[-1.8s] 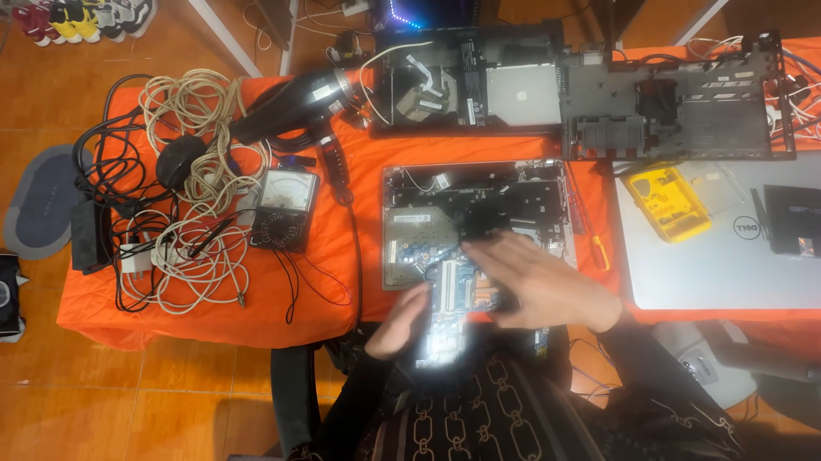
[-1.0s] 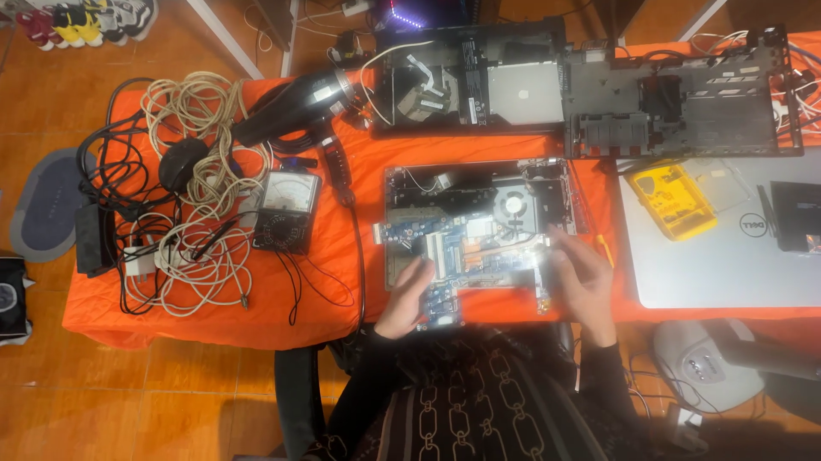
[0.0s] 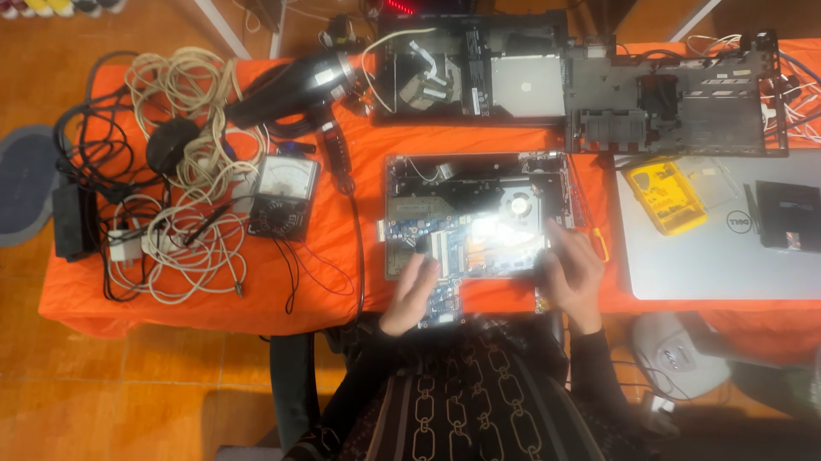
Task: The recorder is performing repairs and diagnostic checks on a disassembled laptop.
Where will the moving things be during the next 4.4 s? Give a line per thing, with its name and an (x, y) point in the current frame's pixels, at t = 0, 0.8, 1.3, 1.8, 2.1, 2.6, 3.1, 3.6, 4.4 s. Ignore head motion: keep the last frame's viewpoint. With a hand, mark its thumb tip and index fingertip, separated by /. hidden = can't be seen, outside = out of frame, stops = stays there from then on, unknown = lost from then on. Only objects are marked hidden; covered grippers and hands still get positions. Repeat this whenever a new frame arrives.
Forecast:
left hand: (431, 262)/(440, 238) (431, 260)/(439, 240) (429, 259)/(440, 246) (428, 260)/(435, 241) (428, 262)/(439, 256) (427, 261)/(439, 254) (425, 262)/(433, 249) (428, 267)/(430, 245) (419, 258)/(435, 256)

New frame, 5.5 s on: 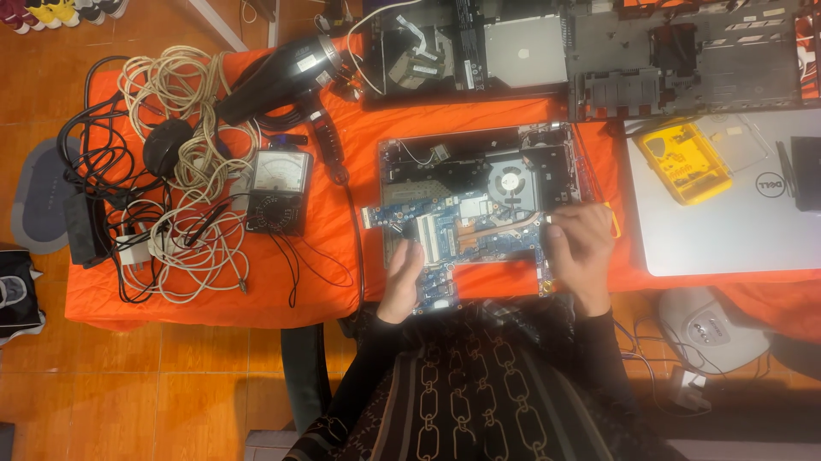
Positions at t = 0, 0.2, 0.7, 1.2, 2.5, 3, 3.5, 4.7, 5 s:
blue laptop motherboard with cooling fan: (458, 232) (459, 231) (459, 231) (460, 232) (461, 232) (461, 232) (467, 236) (475, 225) (470, 224)
left hand: (417, 245)/(431, 226) (419, 246)/(433, 227) (419, 246)/(433, 224) (420, 247)/(433, 224) (420, 246)/(434, 225) (420, 247)/(435, 227) (426, 252)/(438, 230) (430, 243)/(449, 246) (424, 240)/(442, 241)
right hand: (550, 228)/(549, 221) (545, 234)/(548, 232) (544, 235)/(547, 235) (546, 235)/(549, 233) (547, 237)/(552, 238) (548, 237)/(552, 237) (552, 236)/(558, 235) (559, 232)/(557, 228) (559, 228)/(558, 228)

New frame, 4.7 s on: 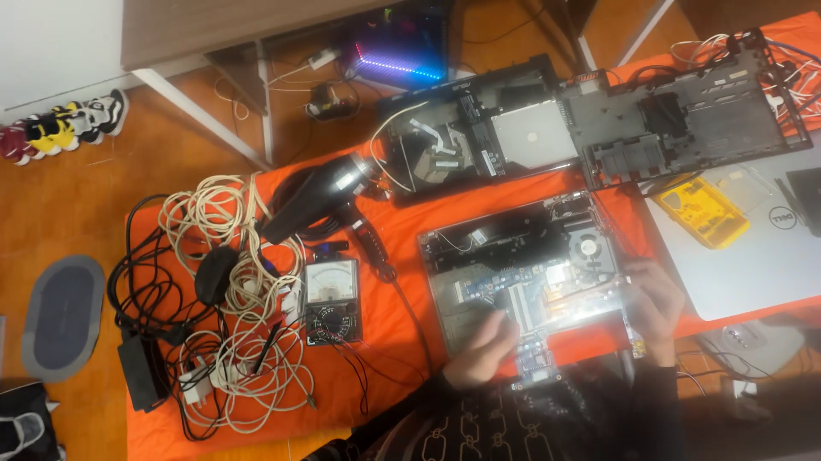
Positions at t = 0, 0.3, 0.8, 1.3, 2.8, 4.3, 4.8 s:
blue laptop motherboard with cooling fan: (545, 295) (542, 295) (546, 282) (572, 281) (566, 278) (560, 285) (551, 282)
left hand: (512, 323)/(523, 318) (507, 322)/(520, 317) (518, 313)/(525, 287) (541, 309)/(529, 288) (529, 306)/(520, 277) (531, 310)/(522, 277) (521, 306)/(509, 283)
right hand: (628, 291)/(624, 286) (628, 286)/(625, 286) (635, 285)/(625, 284) (657, 281)/(645, 291) (658, 281)/(650, 294) (648, 285)/(646, 297) (645, 280)/(635, 291)

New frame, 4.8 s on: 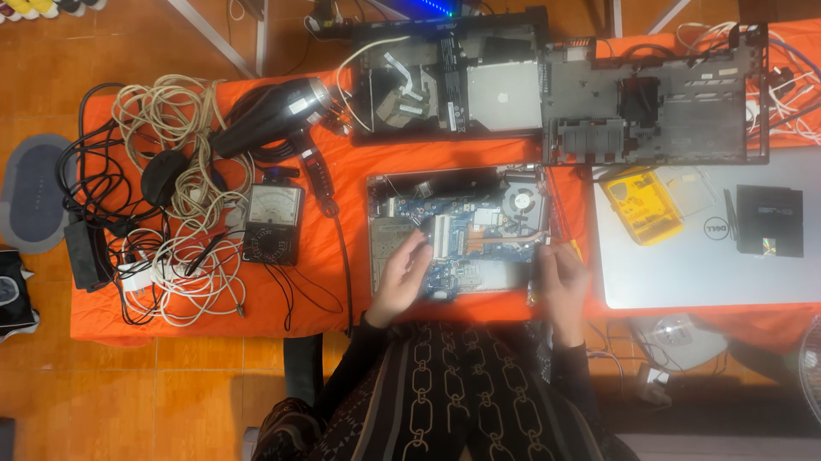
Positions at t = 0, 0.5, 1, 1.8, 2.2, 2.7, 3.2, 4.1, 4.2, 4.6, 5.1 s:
blue laptop motherboard with cooling fan: (464, 236) (472, 240) (471, 231) (473, 230) (469, 235) (470, 234) (473, 234) (474, 243) (475, 238) (474, 240) (479, 244)
left hand: (429, 252)/(430, 230) (436, 256)/(437, 235) (434, 254)/(430, 230) (440, 252)/(436, 233) (436, 260)/(435, 241) (441, 261)/(438, 239) (442, 260)/(441, 241) (487, 207)/(486, 185) (487, 205)/(488, 191) stops
right hand: (544, 250)/(536, 258) (549, 253)/(537, 264) (547, 245)/(542, 253) (550, 236)/(551, 226) (546, 235)/(547, 223) (548, 235)/(549, 226) (543, 240)/(546, 225) (542, 242)/(543, 225) (542, 242)/(543, 223) (546, 244)/(546, 224) (550, 249)/(549, 227)

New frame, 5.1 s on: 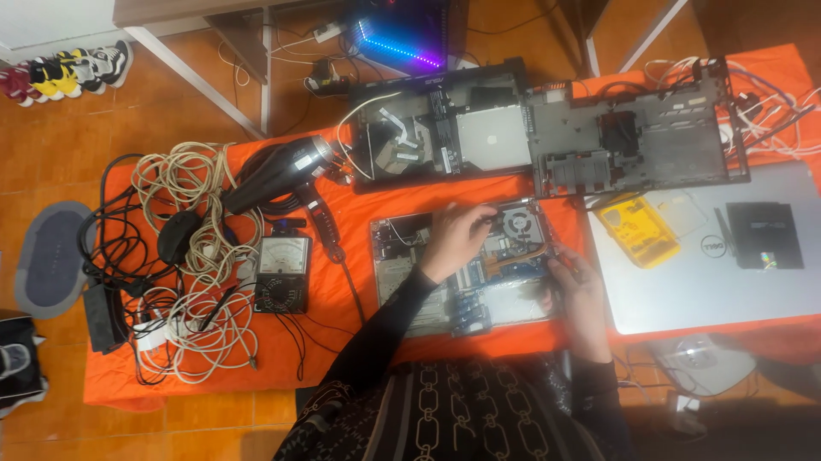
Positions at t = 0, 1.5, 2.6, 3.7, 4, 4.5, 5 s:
thin laptop cable with white connector: (414, 238) (414, 238) (412, 222) stops
left hand: (486, 224)/(492, 210) (497, 231)/(494, 214) (405, 236)/(401, 232) (421, 266)/(419, 238) stops
right hand: (554, 263)/(550, 243) (553, 263)/(557, 243) (554, 267)/(560, 250) (558, 263)/(564, 248) (561, 262)/(563, 250) (564, 262)/(553, 267) (561, 261)/(550, 269)

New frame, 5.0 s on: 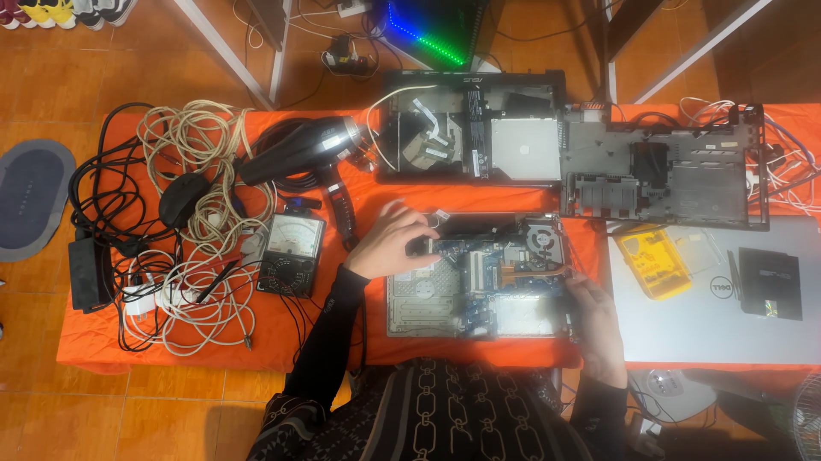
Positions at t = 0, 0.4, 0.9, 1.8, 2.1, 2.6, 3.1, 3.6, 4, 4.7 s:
left hand: (435, 261)/(431, 241) (434, 257)/(430, 239) (433, 256)/(429, 239) (434, 255)/(429, 238) (433, 255)/(433, 234) (434, 256)/(433, 235) (433, 237)/(437, 218) (432, 219)/(437, 214) (433, 219)/(436, 212) (488, 238)/(490, 211)
right hand: (573, 279)/(560, 285) (568, 281)/(556, 279) (568, 282)/(563, 274) (563, 283)/(569, 272) (561, 282)/(572, 271) (562, 282)/(572, 269) (562, 281)/(569, 271) (563, 281)/(565, 268) (562, 282)/(566, 271) (564, 275)/(568, 257)

